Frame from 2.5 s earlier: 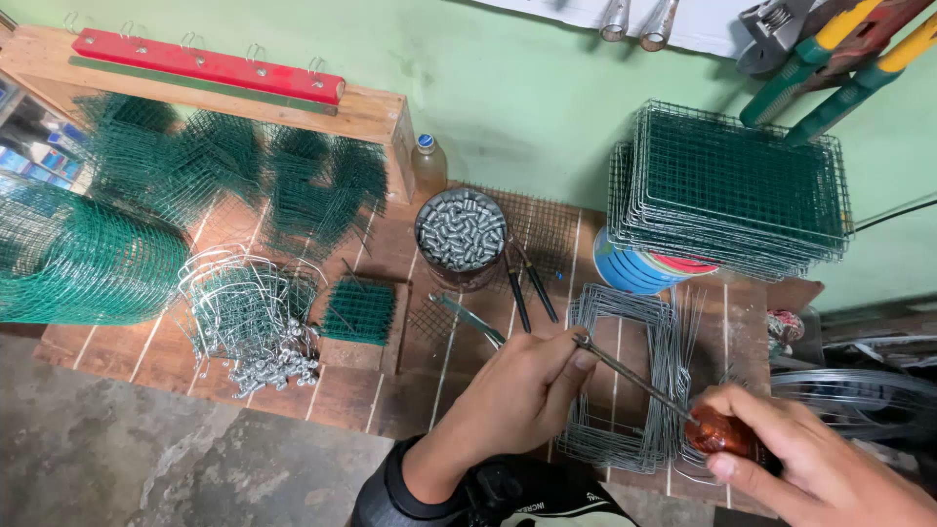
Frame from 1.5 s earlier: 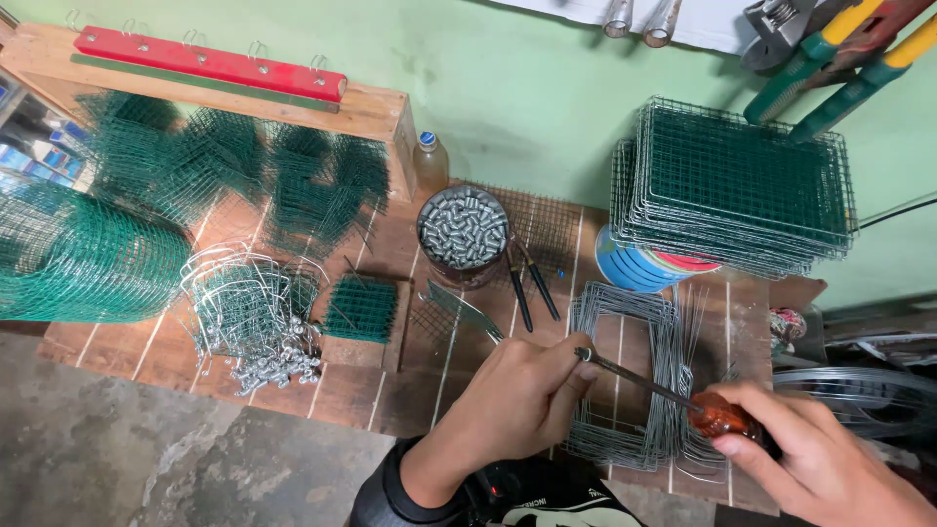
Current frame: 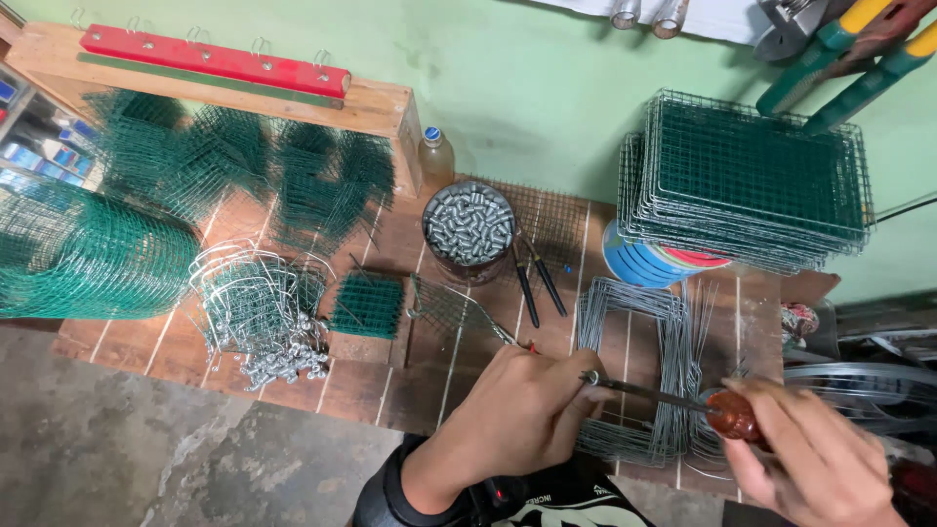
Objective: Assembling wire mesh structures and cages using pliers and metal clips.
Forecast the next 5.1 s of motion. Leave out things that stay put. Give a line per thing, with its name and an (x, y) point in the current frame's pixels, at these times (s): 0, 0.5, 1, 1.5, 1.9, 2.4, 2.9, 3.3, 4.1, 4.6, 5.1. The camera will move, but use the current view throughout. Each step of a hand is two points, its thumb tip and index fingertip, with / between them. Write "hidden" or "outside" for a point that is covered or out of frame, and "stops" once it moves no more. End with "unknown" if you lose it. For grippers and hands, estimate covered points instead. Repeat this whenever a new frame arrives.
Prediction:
orange and black screwdriver: (710, 410) (701, 412) (699, 423) (702, 404) (706, 422) (701, 406) (700, 415) (700, 409) (692, 413) (695, 420) (684, 399)
left hand: (595, 399)/(585, 388) (593, 377)/(583, 388) (584, 369)/(572, 382) (597, 370)/(578, 388) (597, 387)/(581, 402) (591, 373)/(580, 386) (586, 369)/(571, 383) (592, 369)/(579, 383) (590, 369)/(587, 349) (598, 378)/(585, 364) (596, 361)/(585, 333)
right hand: (733, 418)/(748, 380) (732, 453)/(735, 396) (740, 477)/(720, 399) (738, 448)/(734, 383) (746, 478)/(734, 396) (735, 440)/(740, 400) (750, 465)/(727, 402) (740, 462)/(743, 394) (727, 469)/(725, 404) (729, 480)/(718, 412) (709, 442)/(714, 382)

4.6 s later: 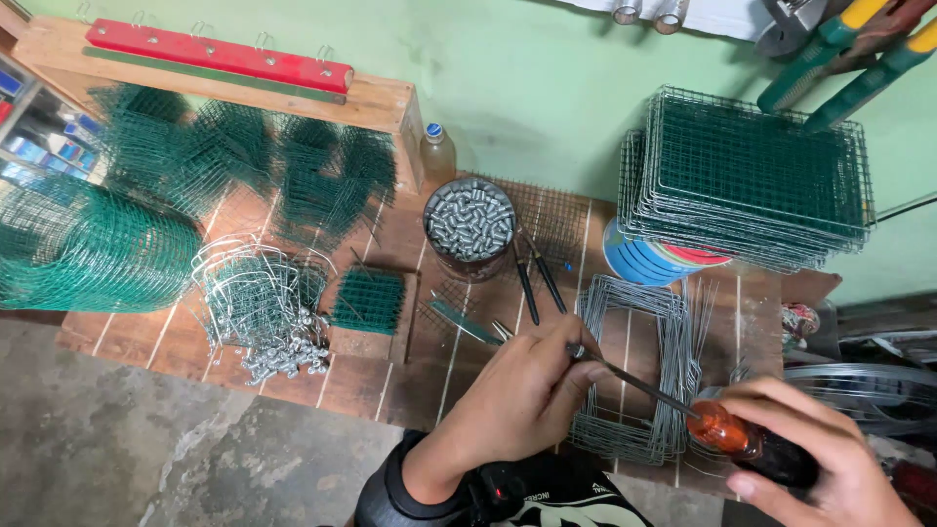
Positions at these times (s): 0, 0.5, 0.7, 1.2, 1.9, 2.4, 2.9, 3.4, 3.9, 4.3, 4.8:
orange and black screwdriver: (697, 417) (686, 396) (688, 396) (686, 407) (690, 423) (679, 413) (668, 444) (665, 425) (646, 442) (654, 450) (664, 454)
wire-framed mesh door with coil spring: (464, 322) (461, 322) (461, 316) (459, 315) (454, 305) (449, 300) (456, 289) (439, 303) (437, 308) (458, 319) (447, 348)
left hand: (599, 373)/(586, 359) (597, 356)/(586, 328) (600, 359)/(594, 325) (592, 357)/(586, 331) (594, 365)/(589, 280) (593, 349)/(588, 266) (591, 371)/(594, 290) (577, 376)/(571, 285) (570, 381)/(569, 286) (592, 408)/(586, 301) (590, 415)/(583, 310)
right hand: (731, 478)/(720, 409) (710, 440)/(716, 379) (706, 425)/(724, 379) (734, 450)/(710, 400) (735, 483)/(720, 420) (704, 463)/(716, 409) (715, 505)/(678, 446) (699, 449)/(719, 415) (673, 501)/(682, 435) (683, 481)/(712, 450) (697, 516)/(702, 449)

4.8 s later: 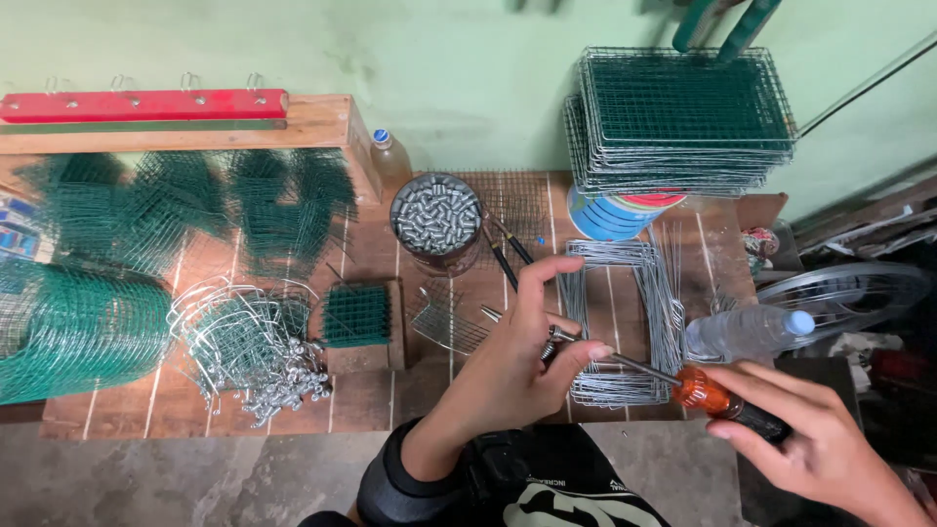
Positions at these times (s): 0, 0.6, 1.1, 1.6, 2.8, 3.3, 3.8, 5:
orange and black screwdriver: (676, 382) (659, 374) (644, 351) (637, 350) (618, 317) (608, 315) (609, 312) (581, 324)
wire-framed mesh door with coil spring: (454, 328) (435, 307) (426, 315) (426, 317) (401, 303) (408, 298) (411, 289) (454, 271)
left hand: (603, 356)/(573, 262) (591, 344)/(560, 242) (597, 332)/(558, 237) (588, 317)/(551, 231) (517, 290)/(509, 230) (519, 279)/(517, 246) (518, 278)/(521, 241) (446, 258)/(468, 252)
right hand: (719, 430)/(709, 368) (697, 414)/(690, 352) (673, 361)/(691, 340) (663, 364)/(676, 337) (624, 347)/(650, 313) (624, 353)/(630, 316) (621, 346)/(634, 309) (587, 349)/(601, 324)

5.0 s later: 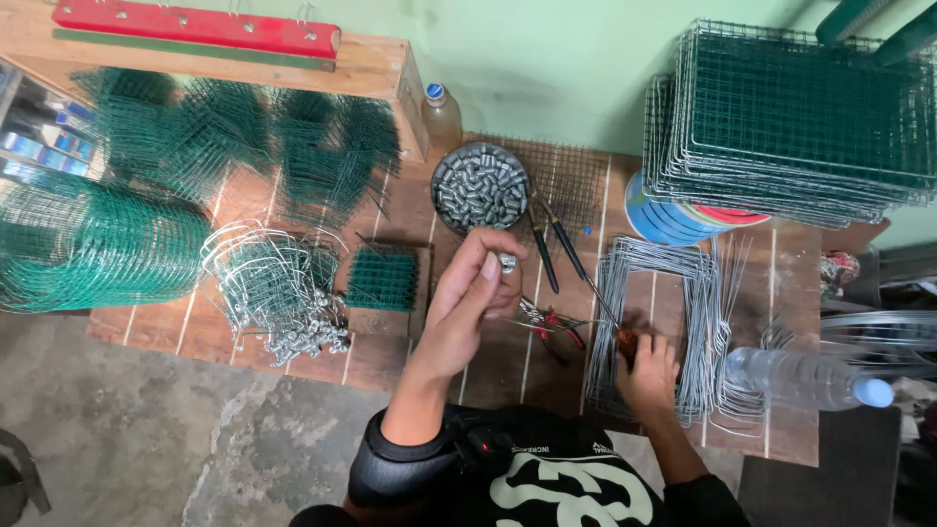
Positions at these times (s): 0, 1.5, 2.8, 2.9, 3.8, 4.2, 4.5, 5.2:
red-handled needle-nose pliers: (548, 322) (578, 318) (614, 333) (613, 330) (618, 340) (646, 355) stops
wire-framed mesh door with coil spring: (501, 278) (507, 218) (544, 241) (546, 243) (548, 246) (570, 259) (575, 255) (574, 244)
left hand: (495, 264)/(520, 260) (511, 291)/(496, 274) (532, 330)/(537, 304) (535, 331)/(540, 304) (541, 335)/(544, 312) (563, 344)/(571, 321) (566, 357)/(574, 342) (575, 359)/(574, 336)
right hand: (619, 358)/(640, 335) (574, 342)/(596, 323) (579, 354)/(640, 321) (579, 356)/(642, 321) (579, 366)/(647, 325) (608, 367)/(668, 339) (610, 402)/(660, 353) (613, 385)/(657, 348)

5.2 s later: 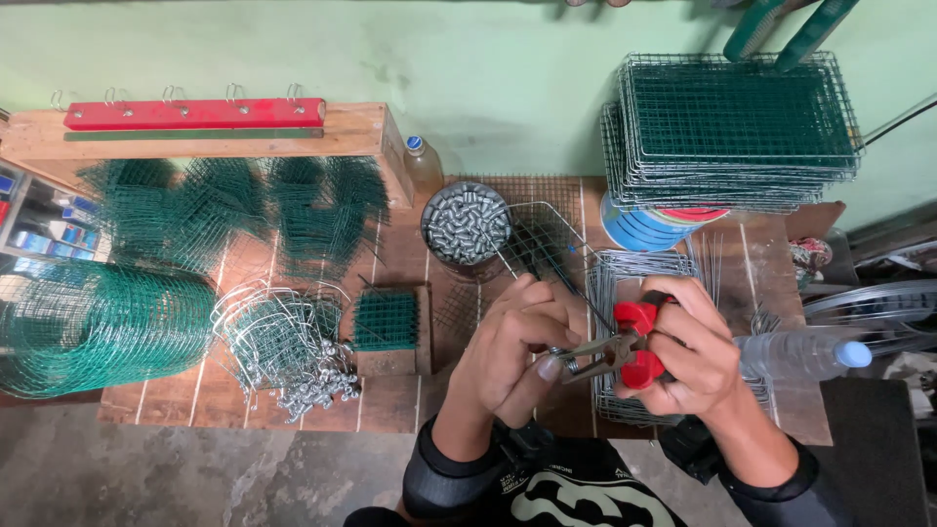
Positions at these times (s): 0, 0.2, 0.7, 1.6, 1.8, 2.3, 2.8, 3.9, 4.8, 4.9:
red-handled needle-nose pliers: (624, 348) (612, 334) (555, 326) (542, 327) (541, 326) (551, 302) (546, 353) (500, 357) stops
wire-framed mesh door with coil spring: (543, 252) (537, 252) (450, 260) (449, 259) (443, 259) (457, 260) (470, 289) (496, 307) (524, 322) (525, 320)
left hand: (561, 355)/(556, 333) (543, 336)/(542, 317) (508, 325)/(485, 316) (499, 332)/(481, 323) (497, 330)/(479, 320) (483, 296)/(472, 280) (428, 249)/(449, 229) (421, 271)/(432, 247) (460, 303)/(449, 274) (462, 305)/(452, 264)
right hand: (601, 379)/(637, 338) (589, 379)/(624, 337) (549, 350)/(584, 330) (533, 353)/(568, 325) (541, 342)/(563, 324) (544, 331)/(562, 311) (552, 370)/(564, 364) (534, 319)/(539, 312) (555, 335)/(552, 325) (554, 336)/(552, 322)

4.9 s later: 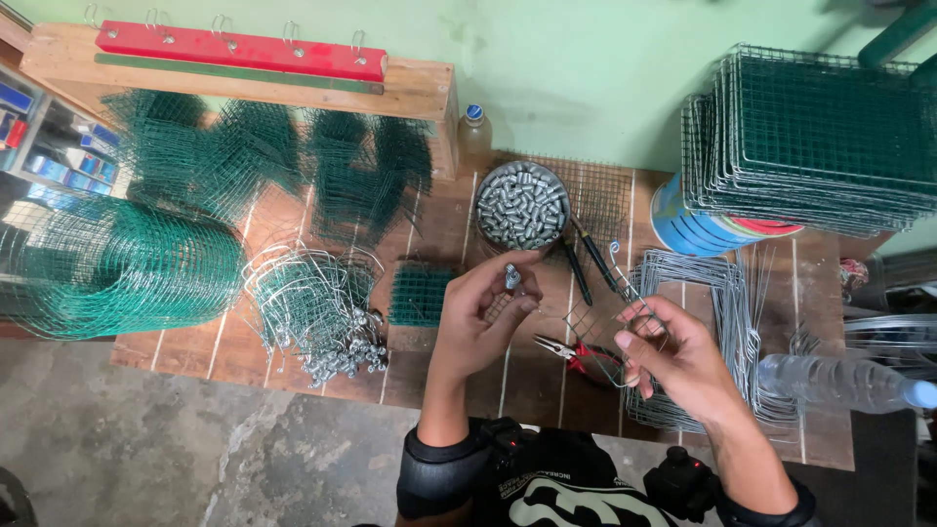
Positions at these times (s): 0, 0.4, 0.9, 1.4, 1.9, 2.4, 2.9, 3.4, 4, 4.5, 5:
wire-framed mesh door with coil spring: (597, 324) (603, 327) (609, 318) (609, 281) (599, 276) (603, 263) (601, 227) (504, 307) (489, 293) (499, 288) (505, 286)
left hand: (538, 301)/(534, 257) (538, 295)/(537, 259) (517, 289)/(538, 262) (519, 292)/(528, 273) (504, 292)/(519, 278) (500, 292)/(510, 287) (553, 345)/(559, 323) (482, 291)/(494, 238) (458, 259)/(455, 228) (463, 256)/(464, 232) (454, 256)/(468, 231)
right hand: (619, 341)/(616, 326) (625, 340)/(623, 328) (635, 337)/(637, 310) (662, 289)/(655, 254) (650, 274)/(632, 245) (677, 259)/(647, 228) (588, 292)/(576, 256) (567, 329)/(550, 331) (601, 317)/(570, 330) (612, 314)/(584, 316) (638, 288)/(590, 304)

